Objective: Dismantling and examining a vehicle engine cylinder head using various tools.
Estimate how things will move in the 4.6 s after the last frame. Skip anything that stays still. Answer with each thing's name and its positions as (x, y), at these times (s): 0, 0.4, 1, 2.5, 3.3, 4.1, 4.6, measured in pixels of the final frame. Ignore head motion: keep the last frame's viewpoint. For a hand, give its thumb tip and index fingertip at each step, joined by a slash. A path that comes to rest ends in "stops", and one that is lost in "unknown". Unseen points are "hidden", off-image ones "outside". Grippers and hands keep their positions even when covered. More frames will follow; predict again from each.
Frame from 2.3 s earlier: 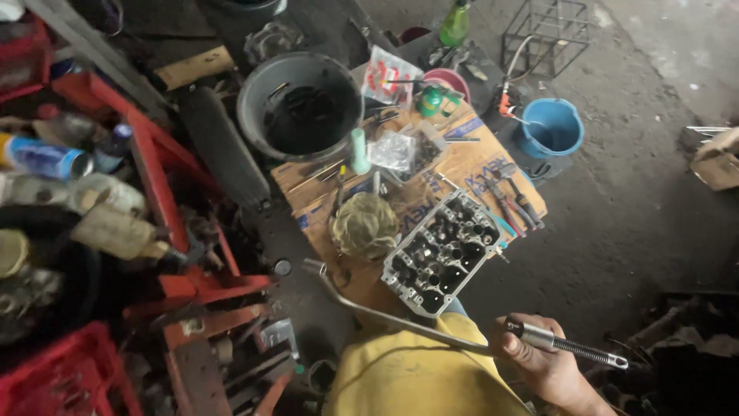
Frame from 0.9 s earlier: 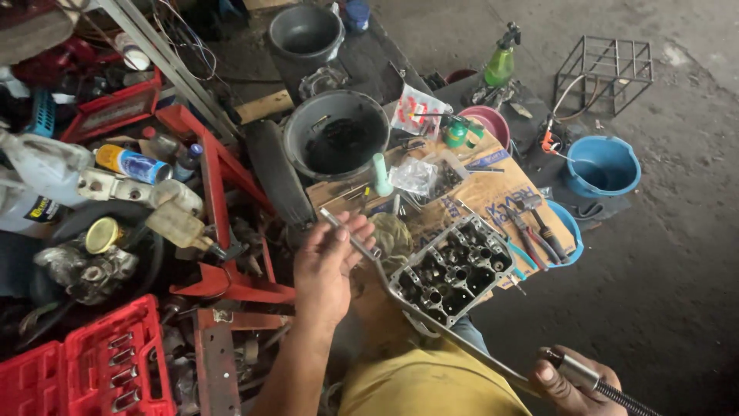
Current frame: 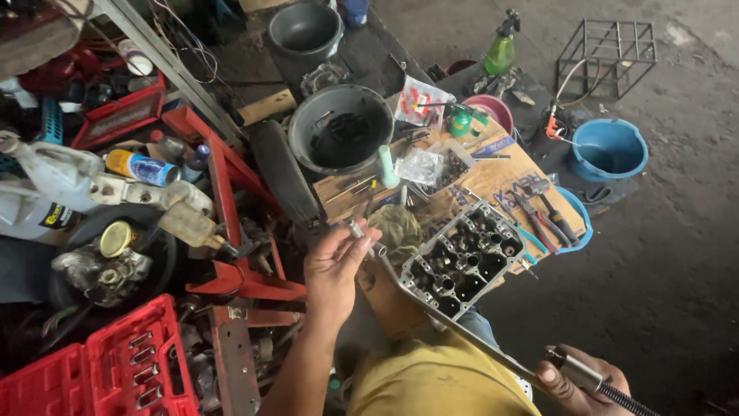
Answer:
C-shaped valve spring compressor with threaded screw: (491, 351) (487, 358) (484, 358) (491, 378) (510, 365) (507, 366) (517, 368)
short chrome adapter rod: (361, 235) (365, 239) (384, 257) (431, 302) (424, 299) (417, 287) (436, 291)
left hand: (366, 245)/(362, 226) (367, 244)/(364, 227) (386, 269)/(394, 250) (413, 303)/(409, 309) (406, 295)/(414, 299) (414, 300)/(421, 291) (421, 301)/(427, 289)
right hand: (539, 370)/(542, 383) (536, 381)/(535, 384) (522, 376)/(524, 382) (552, 362)/(571, 384) (554, 340)/(565, 371) (567, 349)/(587, 373) (581, 340)/(594, 365)

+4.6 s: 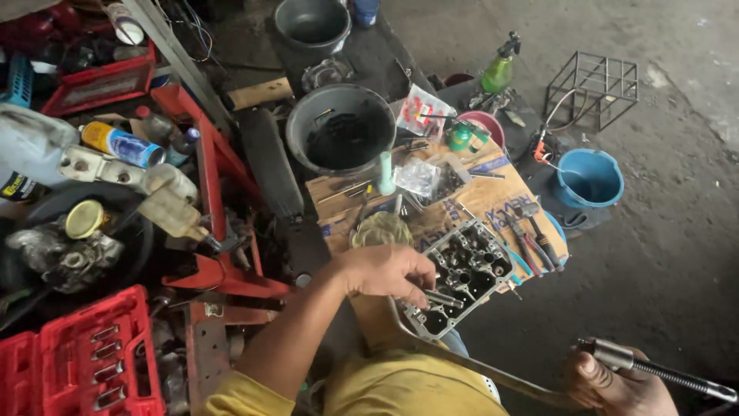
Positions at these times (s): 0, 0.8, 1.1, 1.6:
C-shaped valve spring compressor with threaded screw: (508, 380) (491, 371) (509, 379) (520, 383)
short chrome adapter rod: (438, 297) (431, 303) (419, 307) (410, 309)
left hand: (422, 306)/(427, 294) (414, 315)/(414, 300) (411, 325)/(414, 301) (400, 321)/(398, 309)
right hand: (575, 357)/(585, 383) (556, 357)/(571, 372) (555, 355)/(586, 385) (558, 361)/(580, 392)

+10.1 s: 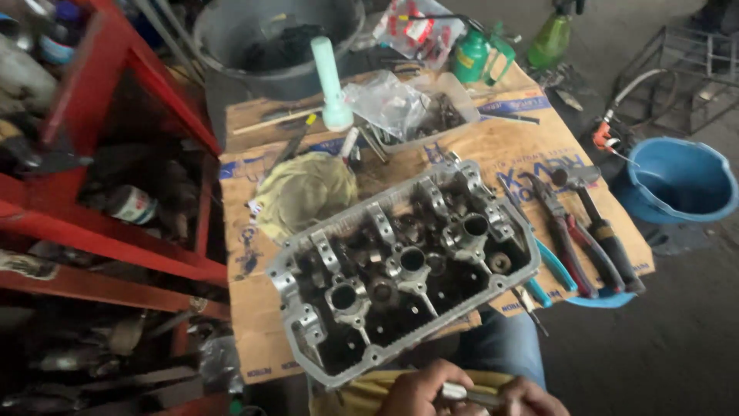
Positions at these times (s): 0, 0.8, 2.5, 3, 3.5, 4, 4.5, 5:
C-shaped valve spring compressor with threaded screw: (473, 399) outside hidden (600, 407) (502, 415) outside stops
short chrome adapter rod: hidden outside hidden (660, 409) outside outside outside outside
left hand: (471, 412)/(464, 391) outside/(466, 390) unknown
right hand: (510, 399)/(507, 402) (533, 373)/(494, 362) unknown

